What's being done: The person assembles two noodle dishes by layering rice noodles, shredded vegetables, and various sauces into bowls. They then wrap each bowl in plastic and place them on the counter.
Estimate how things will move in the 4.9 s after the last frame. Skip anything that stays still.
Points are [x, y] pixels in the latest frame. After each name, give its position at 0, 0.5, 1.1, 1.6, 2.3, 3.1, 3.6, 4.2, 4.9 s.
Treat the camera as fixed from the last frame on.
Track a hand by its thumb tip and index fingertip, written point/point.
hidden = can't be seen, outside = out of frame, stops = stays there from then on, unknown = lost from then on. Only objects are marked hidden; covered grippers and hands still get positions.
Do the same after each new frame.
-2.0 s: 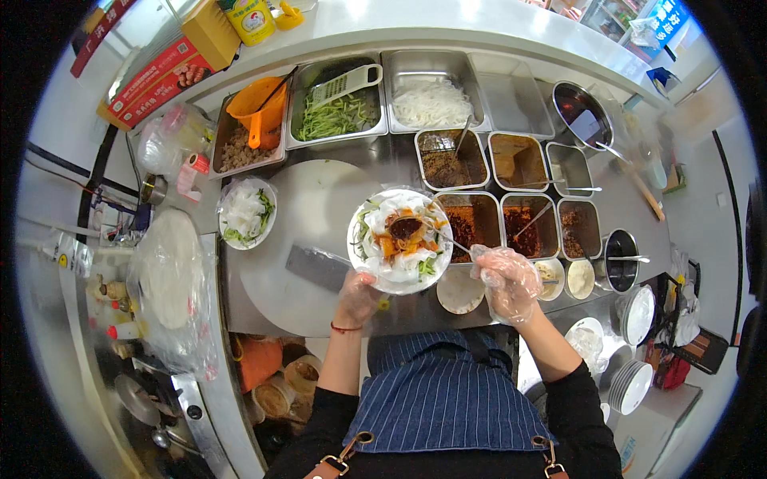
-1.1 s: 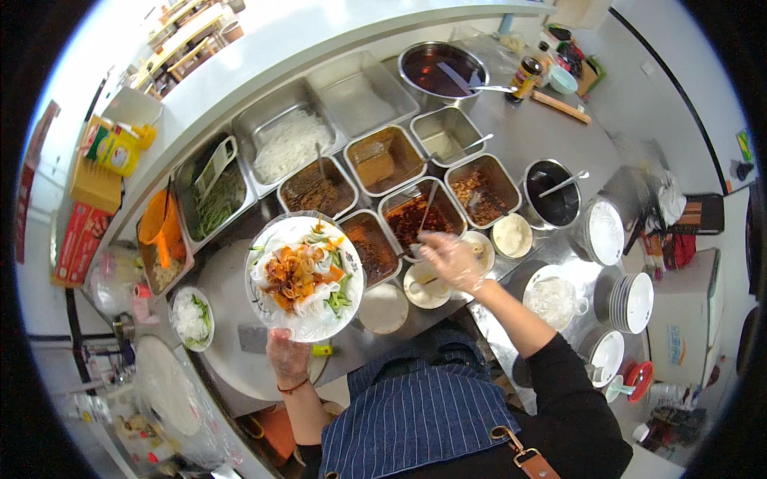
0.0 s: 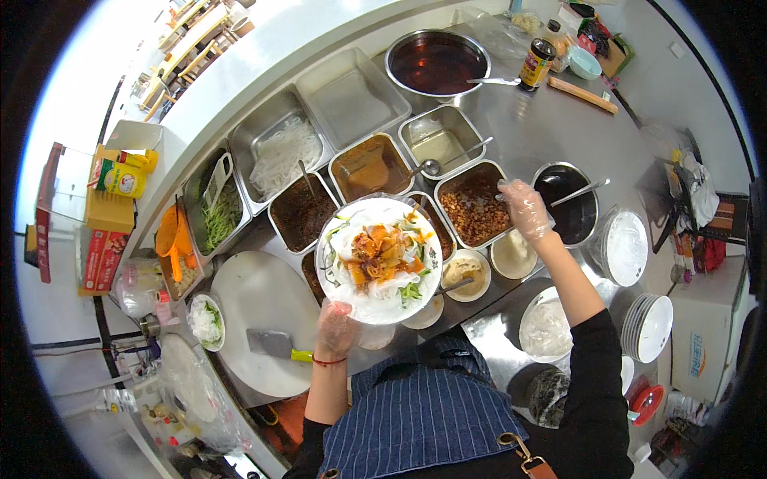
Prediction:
white bowl of noodles lined with a plastic bag: [379, 260] [377, 263] [416, 263] [369, 278] [258, 318] [279, 321] [312, 306] [331, 300] [335, 297]
metal chili oil ladle: [421, 204] [421, 204] [421, 204] [421, 204] [421, 204] [434, 232] [416, 259] [428, 259] [312, 304]
metal topping spoon: [494, 200] [496, 228] [448, 245] [501, 215] [502, 215] hidden hidden hidden hidden
left hand: [337, 309]/[346, 299] [342, 312]/[352, 279] [379, 307]/[392, 275] [322, 341]/[334, 328] [250, 368]/[252, 343] [270, 366]/[274, 345] [289, 348]/[300, 322] [306, 340]/[315, 321] [311, 332]/[323, 317]
right hand: [508, 195]/[501, 191] [517, 219]/[516, 217] [507, 246]/[498, 243] [514, 216]/[514, 206] [605, 200]/[565, 207] [445, 197]/[458, 195] [437, 265]/[434, 260] [475, 237]/[470, 243] [409, 319]/[401, 311]

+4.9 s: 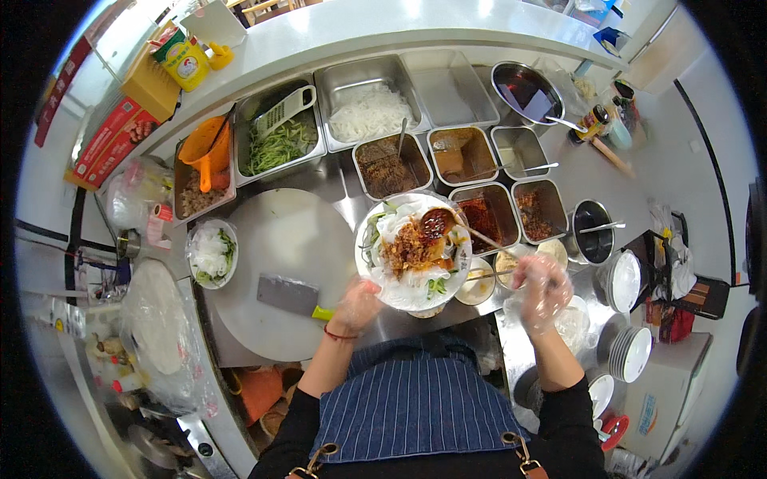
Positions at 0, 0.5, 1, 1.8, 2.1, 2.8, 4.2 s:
white bowl of noodles lined with a plastic bag: [413, 251] [382, 252] [312, 278] [287, 263] [279, 257] [282, 240] [253, 242]
metal chili oil ladle: [465, 230] [510, 236] stops
left hand: [374, 284]/[391, 270] [344, 290]/[360, 265] [288, 321]/[297, 292] [268, 295]/[280, 278] [262, 278]/[279, 266] [276, 267]/[282, 266] [269, 238]/[264, 212]
right hand: [533, 264]/[525, 258] [522, 231]/[522, 232] [353, 238]/[337, 244] [294, 271]/[298, 269] [309, 235]/[309, 234] [313, 211]/[322, 207] [285, 216]/[269, 201]

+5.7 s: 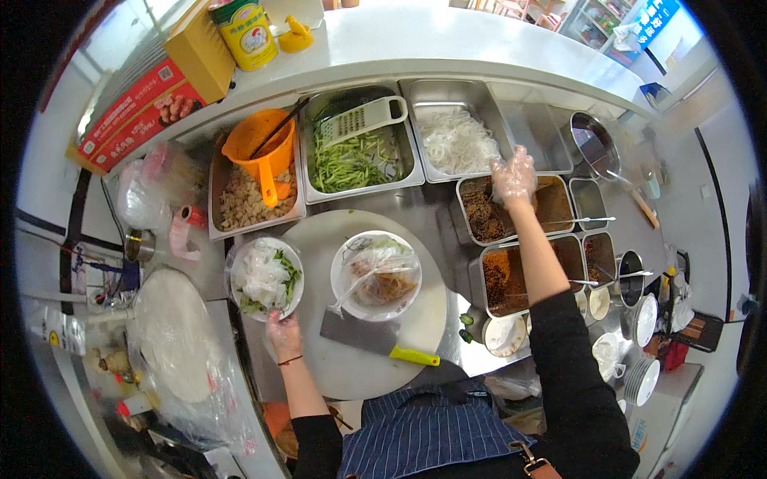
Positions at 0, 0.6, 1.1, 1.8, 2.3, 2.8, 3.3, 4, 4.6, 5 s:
white bowl of noodles lined with a plastic bag: [266, 278] [277, 326] [422, 276] [436, 263] [434, 263] [462, 256] stops
metal dark sauce ladle: [496, 186] [491, 216] [504, 225] [497, 221] [514, 219] [501, 235] [519, 218] [528, 216] [492, 245] [521, 215]
left hand: [272, 310]/[273, 297] [274, 375]/[265, 349] [385, 338]/[374, 304] [397, 317]/[394, 285] [401, 308]/[401, 289] [433, 291]/[430, 267] [421, 296]/[415, 269] [420, 299]/[416, 271] [430, 294]/[424, 266] [422, 296]/[417, 269]
right hand: [500, 161]/[518, 153] [497, 217]/[493, 213] [514, 226]/[512, 229] [507, 224]/[504, 226] [550, 204]/[545, 212] [546, 269]/[543, 260] [533, 222]/[530, 220] [568, 215]/[560, 216] [533, 291]/[531, 286] [557, 213]/[548, 218]

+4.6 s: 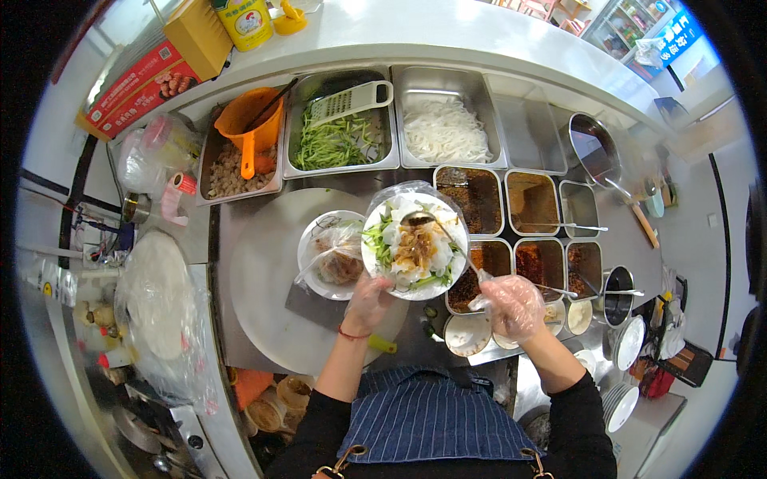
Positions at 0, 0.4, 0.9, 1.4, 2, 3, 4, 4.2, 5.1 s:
white bowl of noodles lined with a plastic bag: [415, 244] [409, 243] [405, 242] [409, 242] [427, 234] [449, 237] [459, 229] [454, 232] [451, 238]
metal dark sauce ladle: [446, 236] [493, 212] [484, 213] [456, 218] [471, 177] stops
metal sesame sauce ladle: [546, 224] [546, 224] [546, 224] [546, 224] [546, 224] [542, 224] [545, 207] [528, 220] [534, 223]
left hand: [390, 280]/[390, 251] [382, 281]/[383, 254] [380, 283]/[381, 251] [380, 281]/[384, 253] [392, 275]/[397, 242] [407, 261]/[417, 252] [422, 262]/[433, 247] [418, 261]/[427, 248] [413, 268]/[422, 249]
right hand: [489, 291]/[483, 285] [536, 213]/[527, 218] [514, 215]/[509, 215] [525, 229]/[515, 228] [565, 205]/[573, 215] [563, 222]/[557, 227] [554, 212]/[550, 212] [533, 222]/[529, 222] [540, 227]/[533, 228]

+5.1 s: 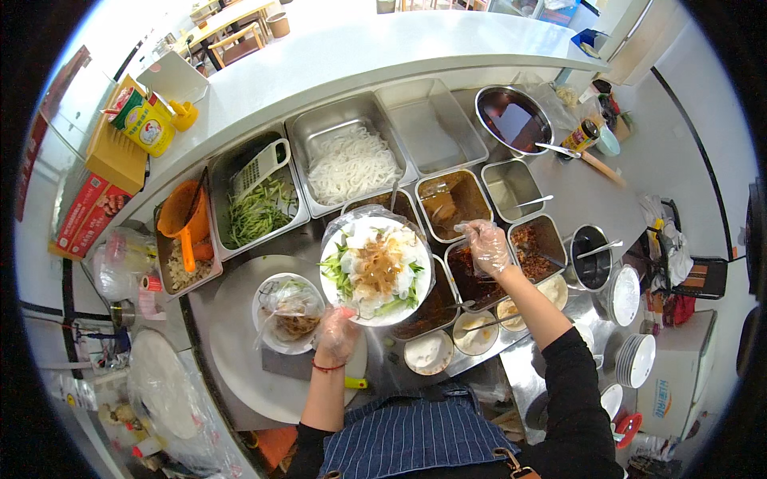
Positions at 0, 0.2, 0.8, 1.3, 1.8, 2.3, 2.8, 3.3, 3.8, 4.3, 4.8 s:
white bowl of noodles lined with a plastic bag: [375, 269] [376, 270] [398, 268] [385, 270] [343, 304] [337, 345] [348, 350] [353, 348] [354, 353] [352, 350] [354, 345]
metal chili paste ladle: [453, 307] [453, 307] [453, 307] [453, 307] [422, 320] [426, 326] [423, 334] [418, 328] [363, 380] [393, 332] [455, 307]
metal sesame sauce ladle: [455, 226] [460, 223] [416, 251] [470, 216] [454, 204] stops
left hand: [346, 309]/[351, 288] [350, 308]/[354, 287] [386, 317]/[389, 299] [362, 313]/[364, 301] [311, 346]/[315, 331] [319, 386]/[321, 357] [324, 383]/[325, 369] [331, 382]/[333, 358] [330, 380]/[338, 356] [330, 378]/[334, 352] [323, 389]/[328, 363]
right hand: [470, 225]/[465, 228] [494, 207]/[489, 214] [472, 304]/[462, 294] [498, 204]/[492, 208] [436, 311]/[434, 304] [445, 319]/[440, 309] [443, 323]/[443, 321] [448, 307]/[445, 311] [418, 365]/[413, 363] [456, 320]/[449, 320] [486, 291]/[488, 288]

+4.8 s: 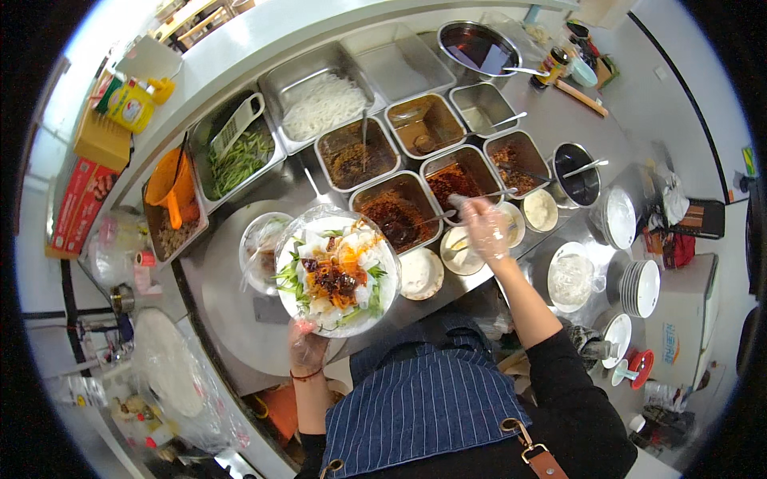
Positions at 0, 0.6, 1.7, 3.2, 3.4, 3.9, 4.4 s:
white bowl of noodles lined with a plastic bag: [337, 274] [387, 233] [390, 236] [408, 212] [417, 211] [429, 209] [459, 203]
metal chili oil ladle: [494, 194] [463, 189] [471, 183] [469, 198] [469, 198] [469, 198] hidden
metal topping spoon: [527, 175] [527, 175] [527, 175] [527, 175] [520, 177] [511, 178] [545, 166]
left hand: [309, 324]/[314, 298] [353, 277]/[362, 252] [351, 277]/[359, 259] [369, 250]/[379, 249] [375, 252]/[385, 254] [390, 249]/[396, 247] [433, 243]/[432, 218]
right hand: [467, 204]/[470, 204] [478, 190]/[479, 191] [530, 186]/[520, 186] [506, 191]/[504, 182] [525, 180]/[535, 180] [523, 182]/[523, 186] [568, 162]/[568, 170]

